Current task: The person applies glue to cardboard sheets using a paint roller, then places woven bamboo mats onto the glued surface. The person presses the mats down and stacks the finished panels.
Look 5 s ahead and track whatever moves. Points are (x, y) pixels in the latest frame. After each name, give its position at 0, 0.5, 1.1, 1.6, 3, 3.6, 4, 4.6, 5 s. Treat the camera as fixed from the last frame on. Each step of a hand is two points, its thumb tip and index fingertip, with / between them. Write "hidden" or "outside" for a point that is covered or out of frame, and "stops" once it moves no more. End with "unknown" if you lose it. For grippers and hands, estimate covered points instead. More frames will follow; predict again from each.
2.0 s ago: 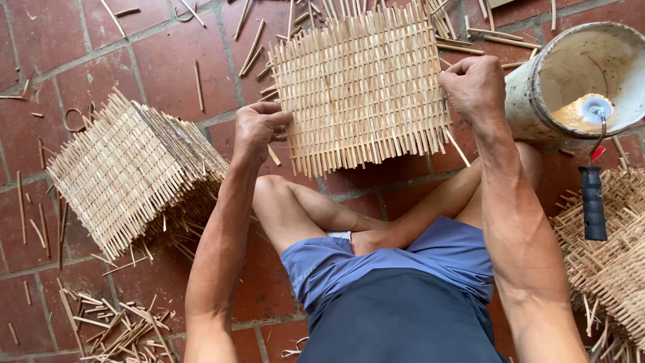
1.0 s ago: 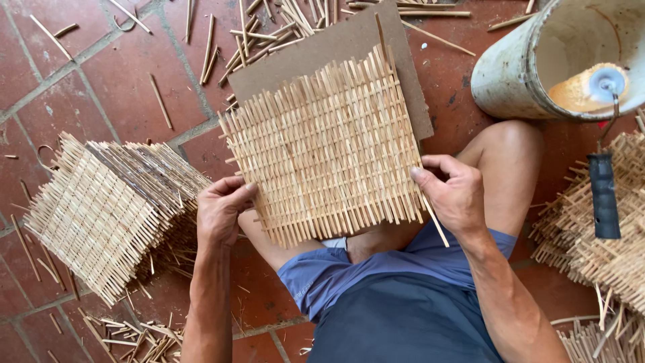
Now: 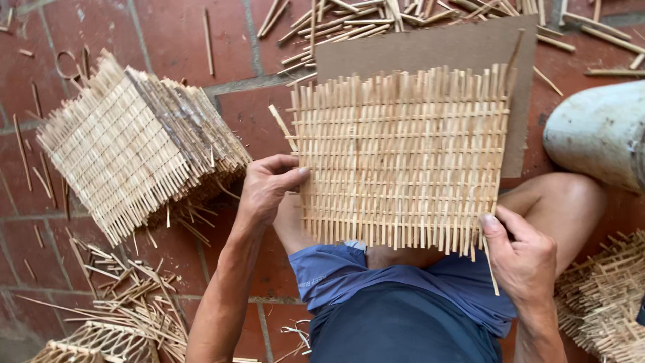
woven bamboo mat panel: (400, 161) (409, 174) (421, 172) (410, 173) (399, 176) (387, 178) (384, 176) (377, 178) (388, 171)
left hand: (304, 170)/(306, 164) (313, 181)/(316, 173) (322, 187)/(323, 178) (324, 187)/(324, 178) (312, 225)/(311, 220) (296, 223)/(293, 219) (287, 220)/(282, 216) (275, 220)/(270, 217) (290, 201)/(297, 200)
right hand: (487, 215)/(494, 202) (498, 218)/(500, 210) (499, 216)/(503, 208) (500, 218)/(497, 201) (503, 162)/(502, 164) (477, 167)/(478, 173) (469, 172)/(467, 173) (460, 174)/(459, 175) (470, 157)/(474, 158)

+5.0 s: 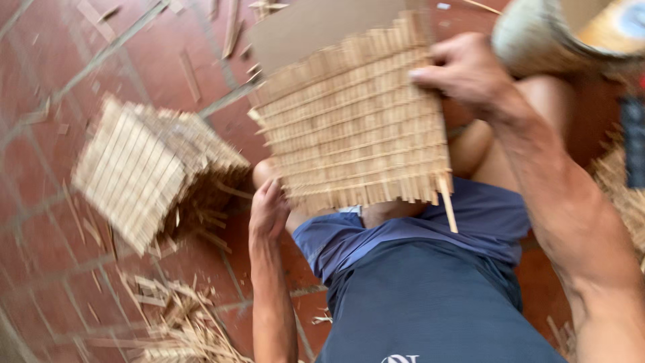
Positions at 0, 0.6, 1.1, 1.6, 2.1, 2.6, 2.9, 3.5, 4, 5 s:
woven bamboo mat panel: (353, 119) (358, 114) (361, 114) (353, 110) (347, 123) (352, 114) (291, 112) (107, 166) (119, 154) (120, 154)
left hand: (279, 177)/(286, 175) (289, 127)/(291, 124) (287, 121)/(290, 122) (297, 136)/(298, 137) (279, 153)/(281, 152) (283, 154)/(285, 150) (237, 161)/(236, 155) (90, 193)/(87, 190) (115, 192)/(111, 188) (104, 182)/(99, 165)
right hand: (415, 75)/(423, 78) (434, 61)/(438, 62) (446, 57)/(452, 62) (445, 49)/(465, 55) (469, 128)/(454, 130) (453, 123)/(446, 117) (389, 87)/(387, 80) (153, 109)/(150, 107) (175, 110)/(171, 107) (169, 113)/(166, 119)

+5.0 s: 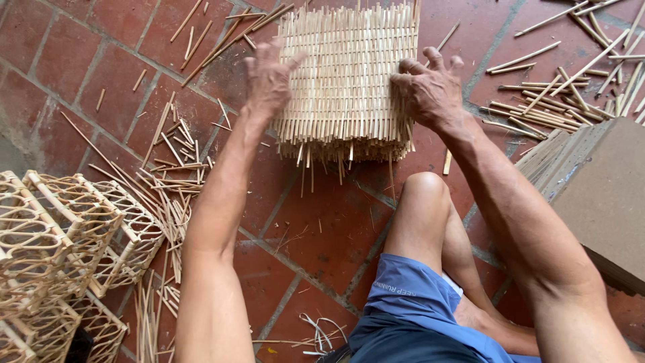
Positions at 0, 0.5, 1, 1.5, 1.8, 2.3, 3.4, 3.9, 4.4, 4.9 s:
woven bamboo mat panel: (345, 73) (342, 75) (331, 78) stops
left hand: (284, 63)/(301, 49) (374, 71)/(347, 30) (369, 75)/(339, 41) (486, 134)/(468, 77) (525, 224)/(517, 194) (504, 232)/(503, 206) (493, 223)/(491, 194) (490, 221)/(485, 191) (504, 223)/(501, 195) (534, 234)/(528, 207)
right hand: (404, 84)/(393, 82) (394, 98)/(390, 97) (479, 144)/(469, 130) outside outside outside outside outside outside outside

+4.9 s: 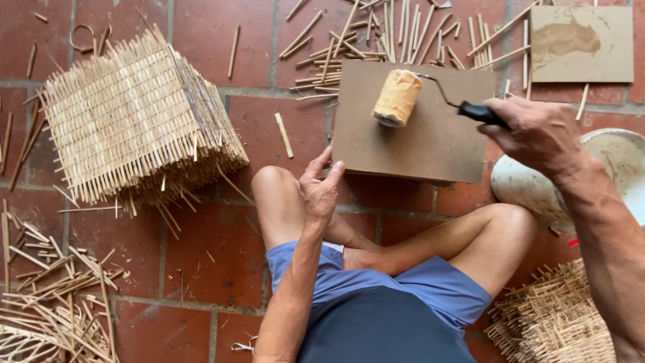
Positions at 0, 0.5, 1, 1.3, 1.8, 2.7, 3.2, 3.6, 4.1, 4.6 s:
paint roller with black handle: (397, 98) (405, 110) (477, 102) (370, 74) (494, 92) (519, 89) (361, 109) (506, 124) (357, 132) (482, 154)
left hand: (341, 166)/(331, 147) (345, 175)/(336, 157) (346, 173)/(336, 156) (343, 174)/(334, 156) (342, 173)/(332, 156) (340, 168)/(331, 152) (344, 165)/(337, 154) (337, 164)/(333, 152) (318, 184)/(319, 172) (327, 186)/(326, 172)
right hand: (492, 129)/(497, 112) (503, 113)/(507, 98) (558, 111)/(560, 94) (467, 73)/(463, 55) (575, 95)/(572, 79) (585, 113)/(590, 91) (461, 103)/(454, 88) (598, 147)/(596, 129) (450, 129)/(445, 112) (555, 172)/(561, 151)

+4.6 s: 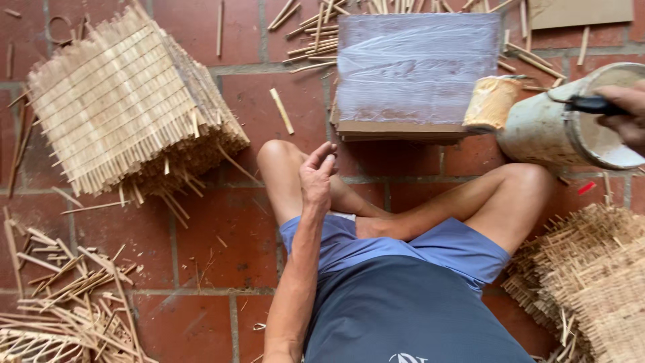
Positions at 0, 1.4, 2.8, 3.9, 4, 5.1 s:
paint roller with black handle: (491, 104) outside (496, 74) (408, 120) (398, 54) (468, 167)
left hand: (331, 158)/(330, 144) (311, 175)/(309, 164) (325, 181)/(329, 167) (329, 176)/(334, 164) (328, 175)/(333, 163) (321, 176)/(325, 172)
right hand: (568, 115)/(573, 93) (437, 70)/(443, 57) (488, 166)/(496, 162) (414, 197)/(430, 187) (404, 141)/(414, 135) (467, 249)/(482, 237)

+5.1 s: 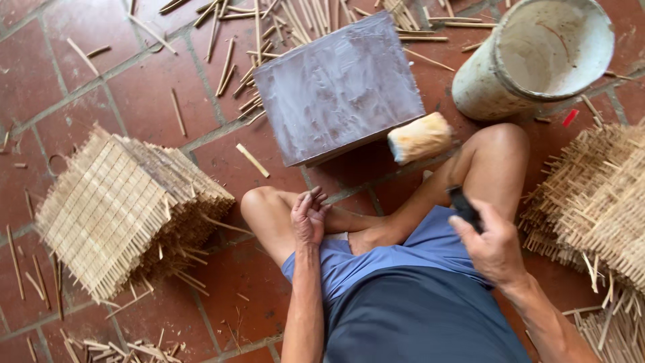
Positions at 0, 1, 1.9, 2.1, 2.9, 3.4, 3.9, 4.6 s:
paint roller with black handle: (420, 138) (555, 94) stops
woven bamboo mat: (617, 207) outside outside outside outside (480, 123) (395, 229) (334, 90)
left hand: (308, 197)/(310, 192) (416, 233)/(422, 228) (452, 257)/(457, 248) (460, 255)/(465, 248) (485, 187)/(495, 162) (356, 180)/(355, 162) (294, 175)/(317, 160) (191, 256)/(191, 197)
right hand: (456, 215)/(467, 199) outside outside outside outside (607, 131)/(623, 100) (488, 159)/(481, 75) (421, 63)/(415, 17)

